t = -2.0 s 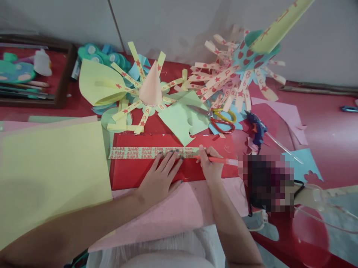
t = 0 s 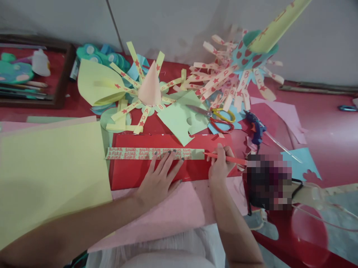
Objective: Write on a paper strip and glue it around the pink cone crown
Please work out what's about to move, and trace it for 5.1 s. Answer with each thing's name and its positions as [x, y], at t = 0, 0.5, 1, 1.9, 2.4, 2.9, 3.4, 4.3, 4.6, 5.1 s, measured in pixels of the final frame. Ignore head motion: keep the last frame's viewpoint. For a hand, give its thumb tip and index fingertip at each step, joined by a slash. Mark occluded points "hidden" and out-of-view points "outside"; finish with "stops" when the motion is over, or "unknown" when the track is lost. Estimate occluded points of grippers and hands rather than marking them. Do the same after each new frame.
green paper strip with red writing: [156, 154] [153, 155] [149, 157] stops
red marker pen: [227, 159] [227, 158] [223, 158] [215, 158] [215, 158] [215, 158] [222, 162] [214, 157] stops
left hand: [180, 179]/[182, 159] [181, 180]/[184, 163] [180, 179]/[182, 163] [179, 179]/[180, 164] [177, 179]/[184, 168] [180, 180]/[184, 165] [181, 180]/[184, 165] [176, 180]/[184, 168] stops
right hand: [219, 144]/[219, 158] [219, 143]/[218, 157] [215, 144]/[214, 157] [202, 146]/[202, 158] [201, 146]/[202, 157] [202, 146]/[202, 157] [215, 147]/[209, 160] [198, 146]/[201, 158] stops

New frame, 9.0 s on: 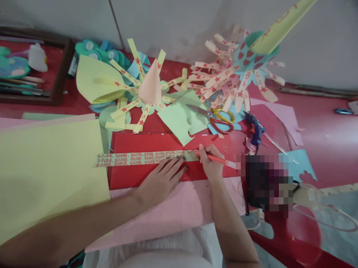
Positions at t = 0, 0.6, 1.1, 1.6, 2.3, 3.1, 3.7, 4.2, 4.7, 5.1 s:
red marker pen: [215, 159] [216, 159] [217, 159] [216, 158] [217, 158] [218, 158] [223, 162] [212, 161] stops
right hand: [200, 146]/[205, 158] [200, 146]/[206, 159] [201, 145]/[206, 158] [201, 146]/[206, 158] [202, 145]/[207, 158] [205, 145]/[209, 158] [215, 147]/[210, 155] [194, 149]/[201, 160] stops

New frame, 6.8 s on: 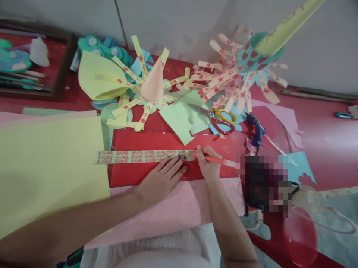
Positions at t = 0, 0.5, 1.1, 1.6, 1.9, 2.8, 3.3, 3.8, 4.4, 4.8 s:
red marker pen: [214, 159] [215, 158] [215, 159] [215, 158] [217, 159] [218, 159] [218, 159] [218, 159] [227, 161] [225, 161]
right hand: [198, 147]/[203, 160] [201, 146]/[206, 159] [200, 147]/[205, 160] [201, 146]/[206, 159] [202, 146]/[206, 159] [204, 146]/[207, 158] [204, 147]/[207, 159] [205, 147]/[208, 159] [220, 144]/[218, 155] [219, 145]/[213, 150]

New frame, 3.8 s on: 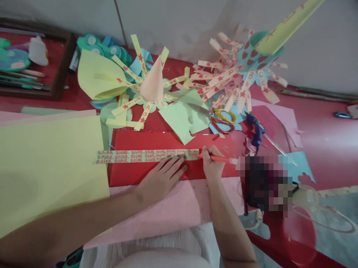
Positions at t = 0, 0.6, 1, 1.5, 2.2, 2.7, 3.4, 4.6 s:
red marker pen: [218, 159] [227, 160] [225, 160] [213, 162] [211, 161] [211, 160] stops
right hand: [204, 147]/[207, 159] [220, 144]/[218, 154] [219, 145]/[212, 149] [194, 151]/[202, 161] [193, 151]/[199, 161] [193, 151]/[200, 162] [194, 149]/[200, 160] [197, 147]/[203, 160]

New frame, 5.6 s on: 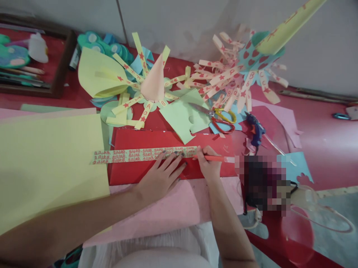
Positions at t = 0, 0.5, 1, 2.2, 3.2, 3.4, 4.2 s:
red marker pen: [213, 158] [214, 158] [217, 157] [216, 158] [217, 158] [216, 158] [224, 158]
right hand: [198, 147]/[205, 160] [198, 147]/[204, 159] [203, 145]/[207, 159] [202, 147]/[206, 159] [203, 147]/[207, 159] [203, 147]/[207, 159] [214, 144]/[210, 154]

